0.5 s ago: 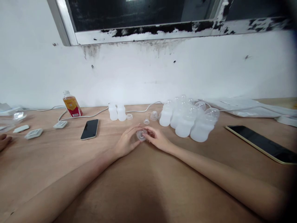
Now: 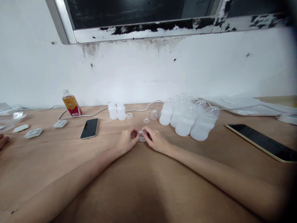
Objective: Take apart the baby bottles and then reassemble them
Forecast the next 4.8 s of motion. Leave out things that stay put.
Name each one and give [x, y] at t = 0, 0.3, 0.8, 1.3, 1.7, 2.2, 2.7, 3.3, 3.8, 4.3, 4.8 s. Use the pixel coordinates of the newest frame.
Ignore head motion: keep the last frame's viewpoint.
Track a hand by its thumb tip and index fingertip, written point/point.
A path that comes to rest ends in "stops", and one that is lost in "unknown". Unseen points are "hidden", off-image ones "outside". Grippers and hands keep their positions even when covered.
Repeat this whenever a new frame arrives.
clear bottle collar with nipple: [142, 136] [142, 136] [141, 135] [140, 134] [140, 133] [141, 134] [141, 134] [141, 132] [143, 128] [144, 128] [146, 126]
frosted baby bottle body: [121, 111] [121, 111] [121, 111] [121, 111] [121, 111] [121, 111] [121, 111] [121, 111] [123, 118] [129, 126] [135, 130]
left hand: [140, 135]/[139, 135] [141, 135]/[139, 134] [141, 137]/[139, 134] [140, 136]/[138, 133] [138, 136]/[138, 133] [139, 136]/[139, 133] [139, 132]/[139, 132] [131, 119]/[128, 112] [128, 118]/[127, 106] [134, 132]/[131, 127] [137, 137]/[135, 121]
right hand: [143, 134]/[142, 134] [143, 134]/[142, 134] [143, 136]/[139, 132] [143, 134]/[138, 131] [142, 136]/[137, 131] [144, 136]/[141, 130] [142, 132]/[139, 130] [142, 131]/[137, 127] [146, 126]/[143, 122] [147, 126]/[145, 122] [147, 128]/[149, 124]

